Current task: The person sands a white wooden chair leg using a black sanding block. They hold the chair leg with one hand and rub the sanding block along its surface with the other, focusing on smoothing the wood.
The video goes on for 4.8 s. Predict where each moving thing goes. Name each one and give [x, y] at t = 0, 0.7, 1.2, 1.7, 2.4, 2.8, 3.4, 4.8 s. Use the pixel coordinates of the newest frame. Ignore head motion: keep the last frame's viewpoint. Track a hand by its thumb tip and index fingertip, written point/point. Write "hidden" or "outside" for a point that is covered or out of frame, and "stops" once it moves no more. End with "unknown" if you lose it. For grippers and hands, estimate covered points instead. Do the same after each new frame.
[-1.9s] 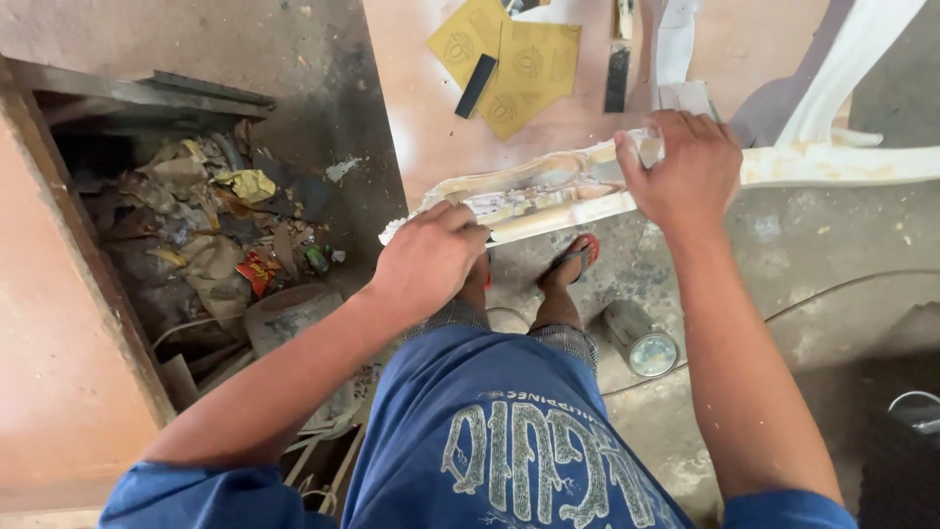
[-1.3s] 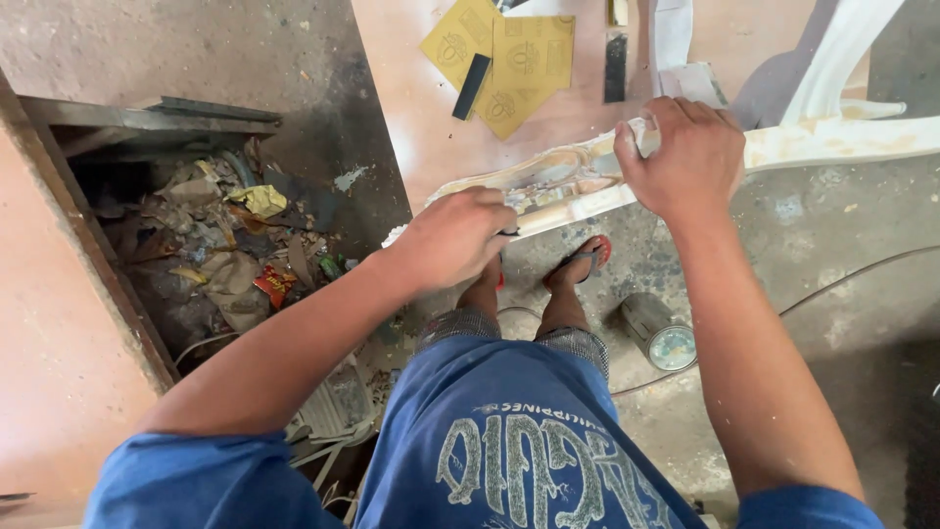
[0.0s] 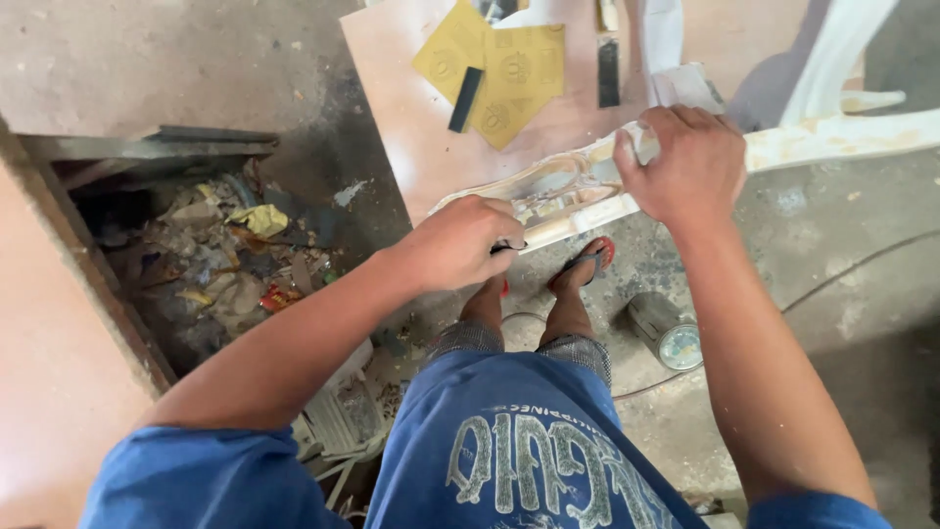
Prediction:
black folded sandpaper block: [502, 248] [482, 256] [507, 251] [498, 252] [521, 249] [520, 247] [522, 249] [651, 386]
left hand: [510, 257]/[503, 255] [489, 256]/[480, 265] [514, 250]/[503, 257] [511, 253]/[505, 256] [537, 246]/[527, 255] [533, 242]/[519, 253] [532, 241]/[521, 255] [685, 393]/[688, 382]
right hand: [620, 138]/[642, 129] [623, 132]/[645, 124] [623, 134]/[645, 124] [623, 131]/[648, 125] [622, 131]/[647, 128] [622, 133]/[646, 127] [621, 135]/[645, 124] [671, 395]/[678, 391]

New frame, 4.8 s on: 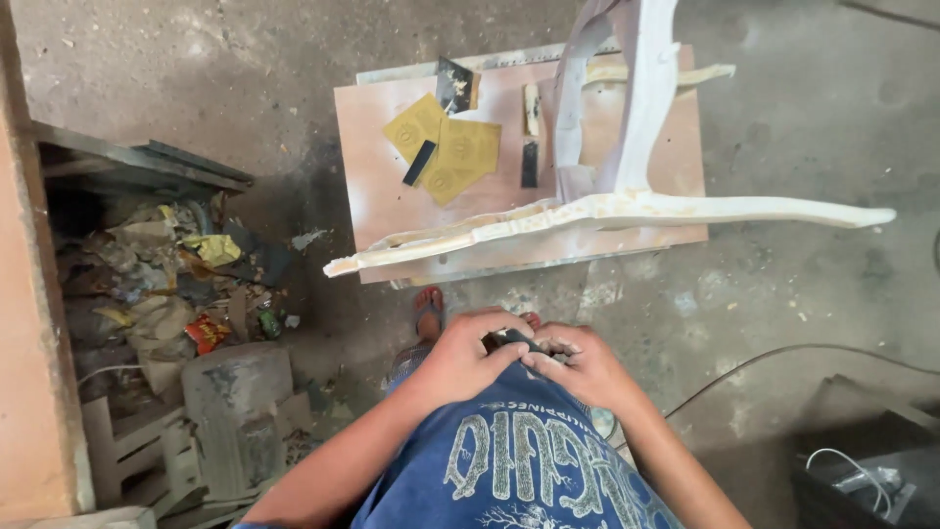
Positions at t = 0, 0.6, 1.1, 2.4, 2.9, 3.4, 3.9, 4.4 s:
black folded sandpaper block: [508, 342] [624, 319] [580, 334] [336, 328] [280, 291] [325, 268] [347, 268] [350, 263]
right hand: [524, 355]/[530, 353] [620, 331]/[630, 331] [570, 342]/[589, 338] [376, 319]/[389, 315] [461, 207]/[475, 193] [462, 171]/[490, 200] [470, 189]/[493, 195] [469, 191]/[491, 192]

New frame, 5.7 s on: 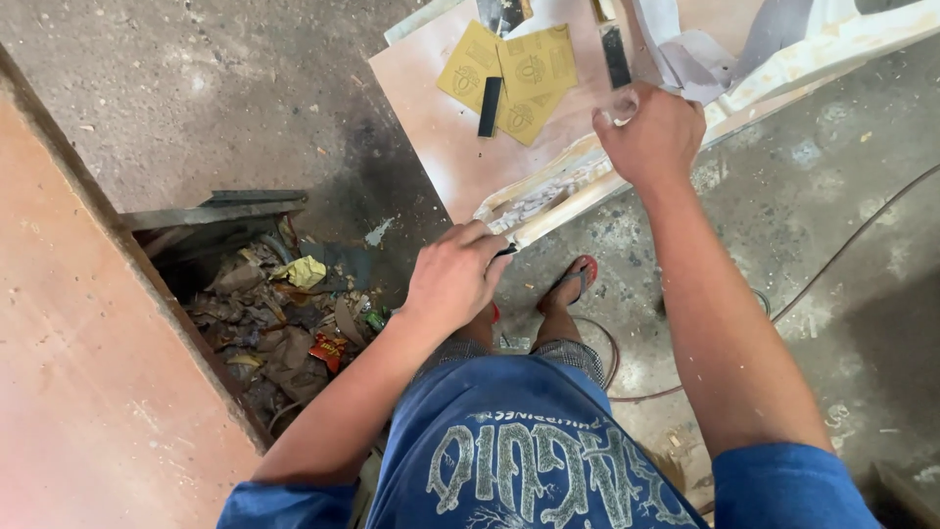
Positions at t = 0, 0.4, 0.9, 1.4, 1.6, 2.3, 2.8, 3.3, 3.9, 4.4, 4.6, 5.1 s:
black folded sandpaper block: [505, 251] [504, 252] [502, 252] [504, 255] [479, 267] [497, 254] [500, 254] [509, 246] [499, 242] [489, 238] [471, 248] [500, 253]
left hand: [507, 257]/[505, 244] [511, 253]/[510, 239] [508, 250]/[508, 247] [506, 249]/[506, 253] [488, 263]/[488, 260] [507, 251]/[505, 249] [508, 250]/[503, 250] [508, 249]/[503, 253] [496, 255]/[507, 256] [508, 246]/[519, 249] [491, 243]/[497, 245] [507, 246]/[508, 249]

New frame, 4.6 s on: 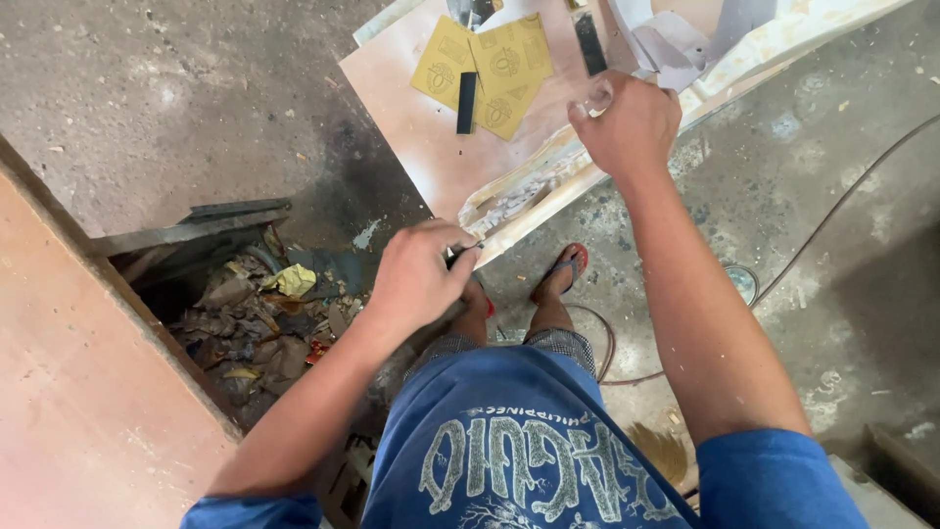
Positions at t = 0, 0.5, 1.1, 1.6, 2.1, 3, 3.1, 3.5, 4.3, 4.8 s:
black folded sandpaper block: [454, 254] [484, 256] [474, 244] [479, 245] [484, 245] [492, 252] [494, 247] [490, 251] [480, 260] [489, 246]
left hand: [474, 248]/[481, 249] [490, 249]/[492, 251] [489, 250]/[502, 257] [482, 248]/[497, 267] [487, 244]/[495, 265] [491, 254]/[485, 249] [487, 254]/[484, 254] [484, 252]/[486, 268] [482, 268]/[481, 259] [489, 257]/[487, 254]

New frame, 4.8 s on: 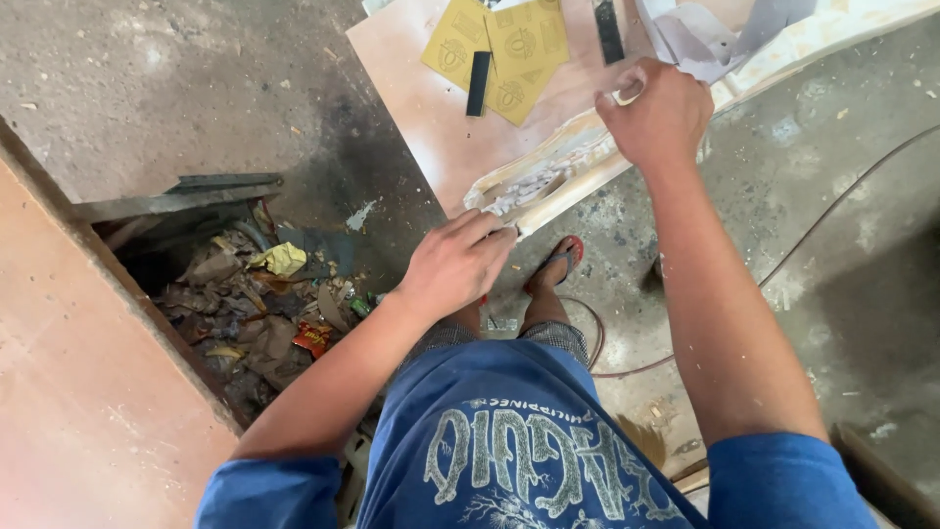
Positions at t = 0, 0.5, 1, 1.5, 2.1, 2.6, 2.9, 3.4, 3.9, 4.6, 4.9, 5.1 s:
black folded sandpaper block: [508, 232] [493, 239] [483, 243] [499, 244] [496, 240] [473, 252] [492, 260] [473, 254] [492, 251] [489, 245] [484, 252] [498, 241]
left hand: [508, 244]/[506, 241] [498, 252]/[502, 246] [491, 255]/[495, 249] [503, 250]/[499, 244] [506, 248]/[503, 243] [486, 262]/[483, 248] [498, 263]/[501, 239] [487, 258]/[482, 229] [492, 263]/[487, 260] [494, 257]/[493, 252] [486, 263]/[486, 258] [503, 257]/[503, 250]

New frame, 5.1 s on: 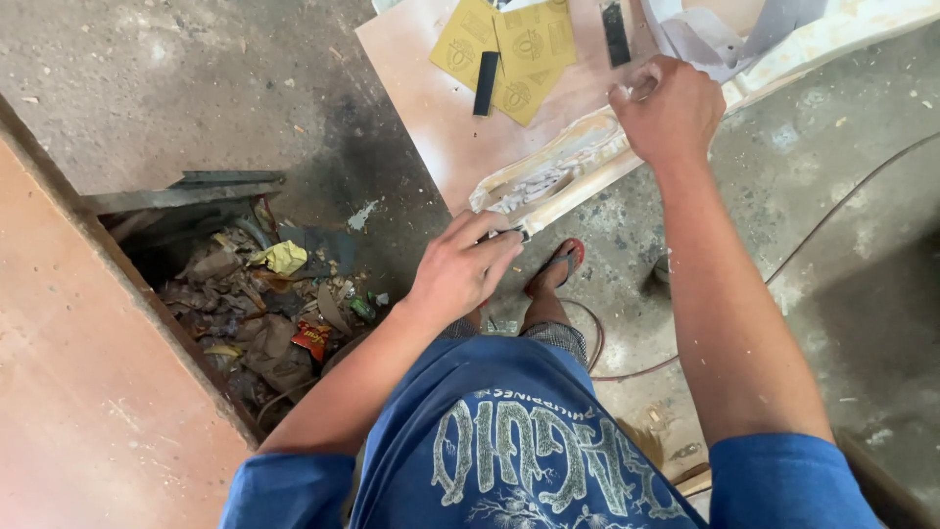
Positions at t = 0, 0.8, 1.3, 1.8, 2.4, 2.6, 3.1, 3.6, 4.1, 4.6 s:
black folded sandpaper block: [511, 235] [500, 249] [523, 232] [509, 236] [450, 268] [411, 284] [590, 297] [567, 321] [516, 246] [502, 238]
left hand: [516, 251]/[516, 244] [499, 261]/[501, 255] [518, 246]/[520, 244] [508, 251]/[513, 249] [469, 269]/[463, 240] [416, 287]/[381, 253] [592, 345]/[570, 344] [556, 325]/[544, 308] [508, 281]/[476, 247] [513, 246]/[501, 228]
right hand: [614, 91]/[629, 92] [617, 93]/[632, 92] [616, 93]/[632, 93] [616, 92]/[629, 90] [609, 88]/[626, 88] [618, 121]/[627, 102] [589, 285]/[592, 279] [572, 331]/[562, 296] [522, 258]/[505, 233] [513, 244]/[530, 238]

